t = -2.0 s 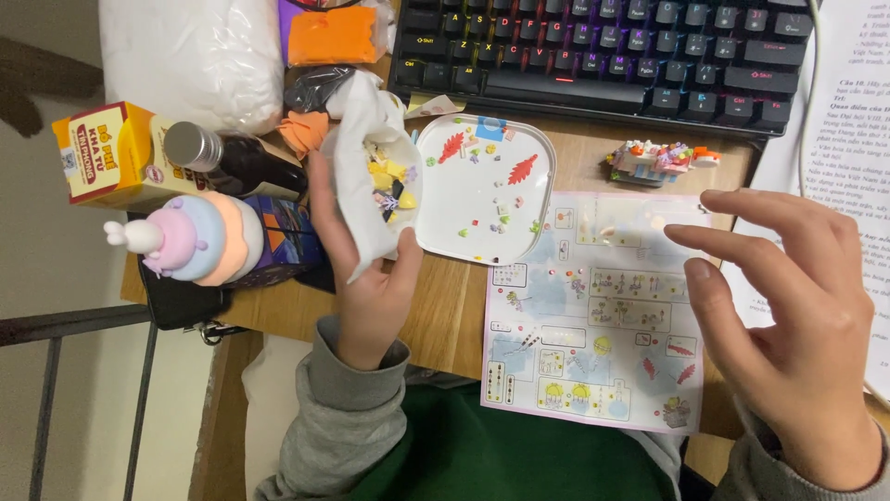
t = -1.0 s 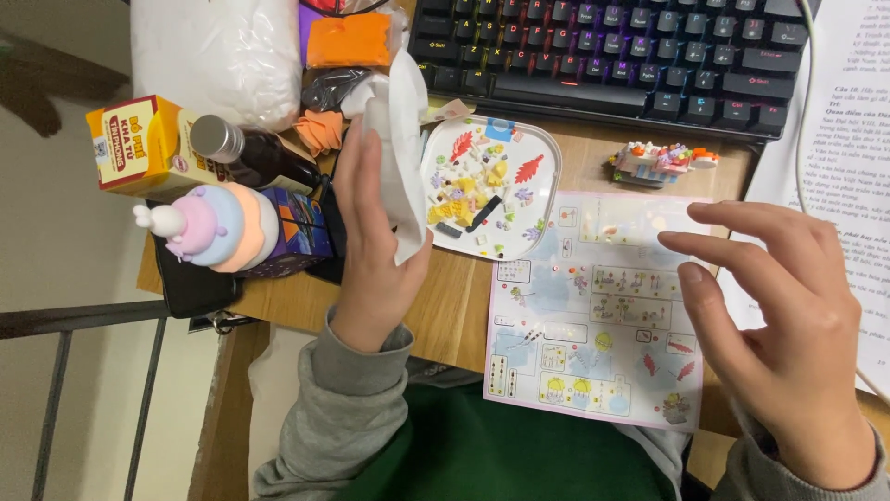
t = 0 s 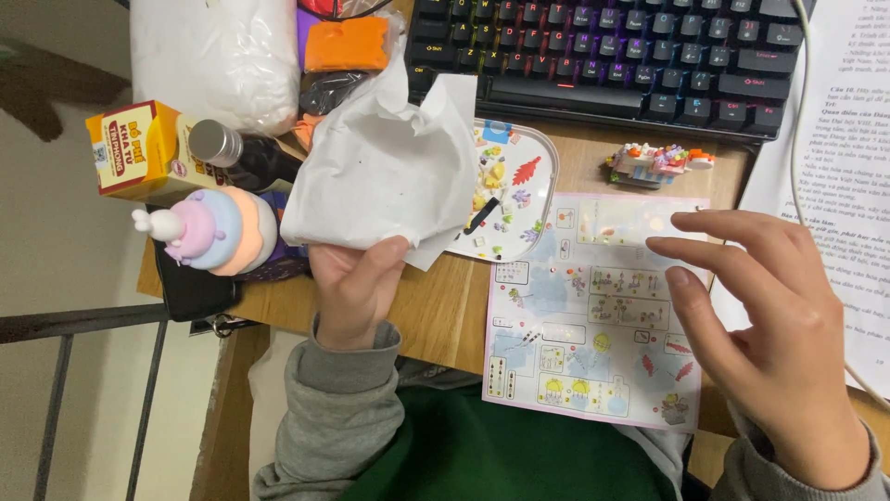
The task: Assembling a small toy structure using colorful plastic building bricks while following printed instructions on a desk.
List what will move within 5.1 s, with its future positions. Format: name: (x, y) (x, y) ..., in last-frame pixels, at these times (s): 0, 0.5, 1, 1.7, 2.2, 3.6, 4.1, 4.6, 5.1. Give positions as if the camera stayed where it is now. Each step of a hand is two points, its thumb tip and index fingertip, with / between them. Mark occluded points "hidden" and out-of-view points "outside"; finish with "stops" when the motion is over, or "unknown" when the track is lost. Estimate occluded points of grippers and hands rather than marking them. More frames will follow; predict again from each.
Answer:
white paper tissue: (385, 170) (488, 215) (685, 466) outside outside hidden hidden hidden hidden
left hand: (402, 241)/(338, 167) (483, 291)/(461, 201) outside/(635, 394) (495, 400)/(508, 359) (468, 363)/(479, 330) (473, 319)/(482, 289) (484, 323)/(492, 296) (479, 325)/(484, 301) (474, 311)/(479, 291)
right hand: (684, 268)/(659, 247) (718, 384)/(686, 278) outside/(710, 487) outside outside unknown

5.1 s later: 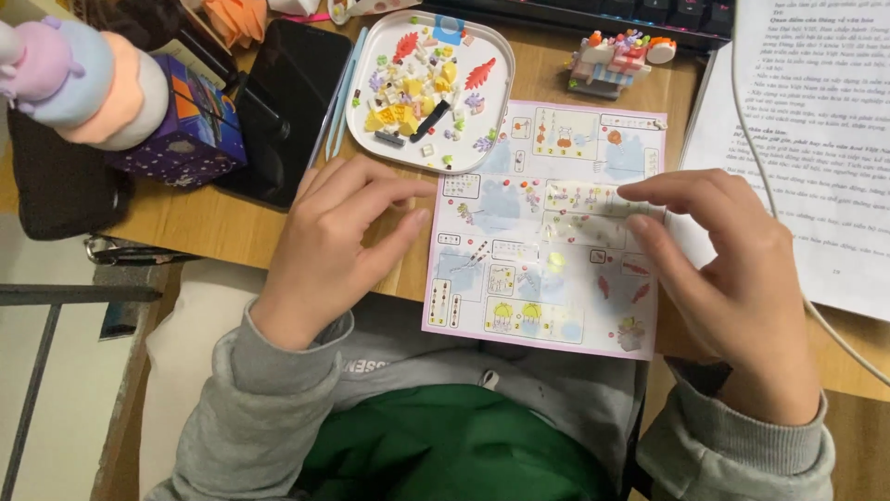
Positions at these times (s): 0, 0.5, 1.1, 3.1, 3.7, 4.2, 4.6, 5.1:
tiny single brick: hidden hidden hidden hidden (613, 126) (603, 160) hidden hidden
left hand: (424, 215)/(430, 191) (424, 163)/(423, 160) (419, 165)/(419, 160) (500, 36)/(475, 69) (610, 121)/(603, 140) (450, 83)/(465, 80) (386, 34)/(399, 29) (353, 53)/(374, 39)
right hand: (639, 219)/(629, 200) (624, 219)/(618, 200) (630, 221)/(616, 194) (640, 204)/(632, 186) (604, 118)/(623, 125) (606, 165)/(623, 161) (604, 172)/(615, 161) (608, 160)/(609, 147)

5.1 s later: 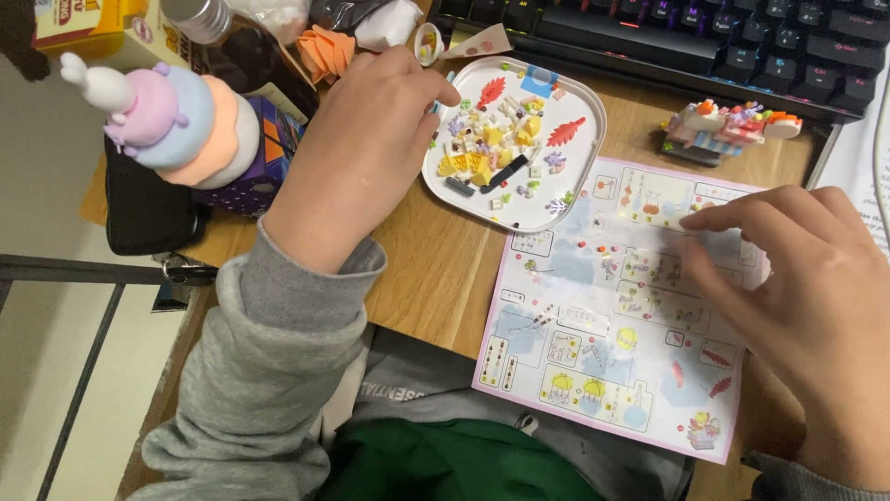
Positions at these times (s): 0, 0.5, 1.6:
left hand: (429, 111)/(451, 96) (418, 133)/(449, 154) (470, 188)/(469, 207)
right hand: (689, 241)/(692, 228) (696, 239)/(698, 230) (715, 235)/(707, 228)

